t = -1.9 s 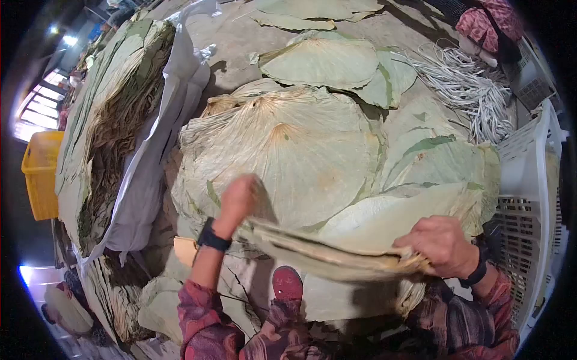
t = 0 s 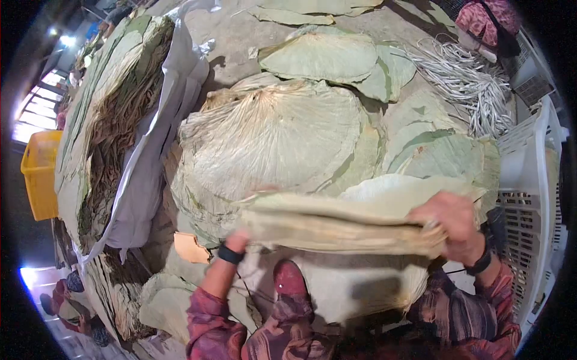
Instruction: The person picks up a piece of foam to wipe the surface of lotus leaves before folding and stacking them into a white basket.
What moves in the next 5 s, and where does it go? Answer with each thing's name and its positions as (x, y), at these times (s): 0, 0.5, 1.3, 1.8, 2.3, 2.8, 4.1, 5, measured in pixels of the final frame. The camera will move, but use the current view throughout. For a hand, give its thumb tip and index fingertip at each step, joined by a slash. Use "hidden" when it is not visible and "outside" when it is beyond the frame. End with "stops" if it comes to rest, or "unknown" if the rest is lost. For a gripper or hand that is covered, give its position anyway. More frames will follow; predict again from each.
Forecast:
bunch of dried lotus leaves: (352, 223) (363, 237) (374, 141) (356, 235) (362, 241) (380, 282) (349, 244) (352, 201)
dried lotus leaf: (279, 144) (291, 140) (379, 257) (351, 298) (351, 298) hidden hidden hidden
dried lotus leaf: hidden hidden (258, 156) (288, 141) (290, 128) (379, 230) (351, 217) hidden
dried lotus leaf: hidden hidden hidden hidden hidden (285, 161) (293, 140) (363, 278)
left hand: (279, 213)/(281, 200) (261, 102)/(260, 94) (337, 264)/(350, 239) (255, 103)/(248, 95) (257, 117)/(249, 105) (355, 297)/(368, 263) (277, 106)/(278, 95) (314, 261)/(324, 252)
right hand: (415, 235)/(419, 214) (406, 250)/(395, 239) (456, 208)/(465, 198) (402, 250)/(388, 237) (404, 254)/(392, 245) (402, 276)/(399, 271) (390, 251)/(371, 237) (420, 230)/(428, 199)

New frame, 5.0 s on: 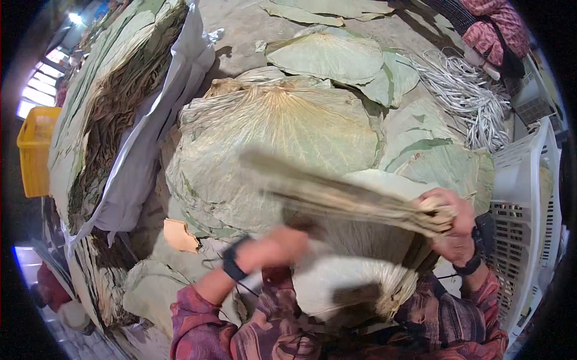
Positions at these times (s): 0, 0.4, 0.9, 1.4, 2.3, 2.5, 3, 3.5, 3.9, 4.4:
bunch of dried lotus leaves: (352, 196) (348, 240) (356, 240) (353, 262) (330, 257) (342, 253) (354, 245) (361, 240) (362, 246) (354, 251)
dried lotus leaf: (356, 274) (335, 296) (335, 296) hidden hidden hidden hidden hidden hidden hidden
dried lotus leaf: (288, 135) (292, 146) (304, 139) (304, 203) (160, 319) (159, 299) (159, 299) (159, 299) (159, 299) hidden
dried lotus leaf: hidden hidden hidden (283, 152) (283, 152) (283, 152) (283, 152) (297, 144) (296, 157) (184, 248)
left hand: (308, 255)/(317, 247) (267, 112)/(264, 97) (277, 103)/(274, 94) (326, 236)/(332, 227) (129, 325)/(130, 324) (126, 281)/(115, 281) (271, 122)/(260, 102) (276, 113)/(266, 101) (294, 162)/(293, 142) (119, 268)/(123, 259)
right hand: (416, 229)/(426, 200) (387, 257)/(375, 243) (392, 258)/(380, 246) (389, 264)/(377, 251) (385, 268)/(375, 253) (380, 272)/(372, 257) (387, 265)/(378, 257) (393, 261)/(385, 253) (391, 264)/(383, 257) (388, 269)/(379, 260)

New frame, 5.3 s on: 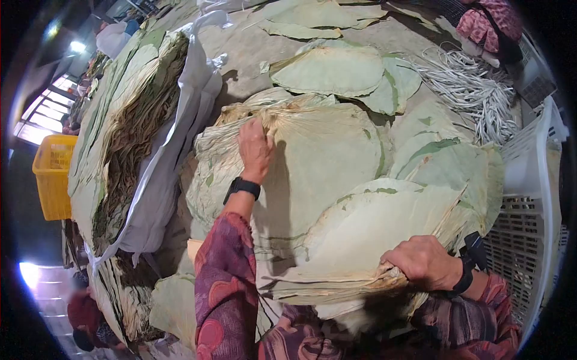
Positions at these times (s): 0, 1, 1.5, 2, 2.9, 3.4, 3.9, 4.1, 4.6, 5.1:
bunch of dried lotus leaves: (361, 252) (368, 262) (367, 261) (361, 258) (379, 253) (386, 301) (378, 270) (369, 264) (348, 254) (360, 248)
dried lotus leaf: (302, 171) (269, 227) (197, 329) (194, 317) stops
dried lotus leaf: hidden (294, 175) (294, 175) (294, 175) (330, 144) (382, 237) (370, 236) (365, 232) (357, 234) (365, 237)
dried lotus leaf: hidden hidden hidden hidden hidden (286, 173) (286, 173) (286, 173) (286, 173) (302, 159)
left hand: (268, 138)/(261, 122) (208, 241)/(210, 234) (158, 343)/(152, 336) (255, 161)/(245, 146) (283, 138)/(275, 126) (357, 304)/(362, 289) (364, 294)/(370, 276) (359, 299)/(372, 281) (278, 152)/(279, 138) (269, 124)/(264, 115)
right hand: (396, 269)/(387, 261) (401, 276)/(390, 268) (399, 277)/(390, 268) (397, 273)/(388, 265) (406, 272)/(404, 264) (403, 290)/(396, 287) (393, 282)/(386, 270) (392, 265)/(389, 252) (387, 266)/(375, 257) (394, 270)/(384, 264)

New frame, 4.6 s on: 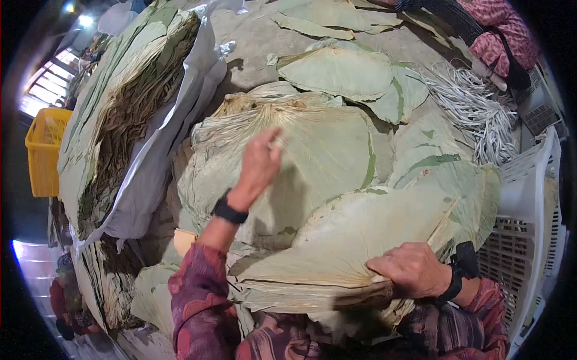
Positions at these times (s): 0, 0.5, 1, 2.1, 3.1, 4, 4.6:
bunch of dried lotus leaves: (347, 261) (360, 256) (351, 293) (359, 267) (456, 120) (393, 155) (404, 136)
dried lotus leaf: (356, 241) (362, 245) (377, 274) (364, 252) hidden hidden hidden
dried lotus leaf: (298, 162) (306, 159) (342, 242) (166, 308) stops
dried lotus leaf: hidden hidden (288, 170) (288, 170) (371, 266) (371, 266) hidden
dried lotus leaf: hidden hidden hidden hidden (283, 174) (282, 177) (378, 274)
left hand: (282, 148)/(284, 134) (274, 119)/(270, 109) (282, 269)/(279, 260) (257, 155)/(253, 142) (368, 303)/(377, 287) (274, 133)/(274, 126) (351, 317)/(371, 295)
right hand: (385, 276)/(374, 266) (391, 280)/(382, 274) (391, 296)/(383, 289) (399, 289)/(387, 281) (506, 234)/(520, 210) (466, 227)/(477, 214) (472, 246)/(498, 222)

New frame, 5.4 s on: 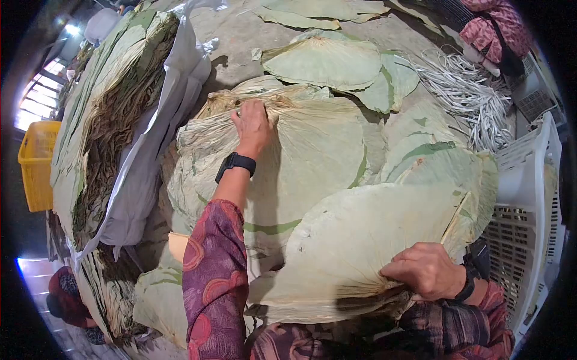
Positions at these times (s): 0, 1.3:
bunch of dried lotus leaves: (356, 256) (379, 290)
dried lotus leaf: (293, 162) (369, 239)
left hand: (267, 120)/(263, 108) (360, 309)/(370, 283)
right hand: (400, 282)/(389, 273) (384, 279)/(373, 269)

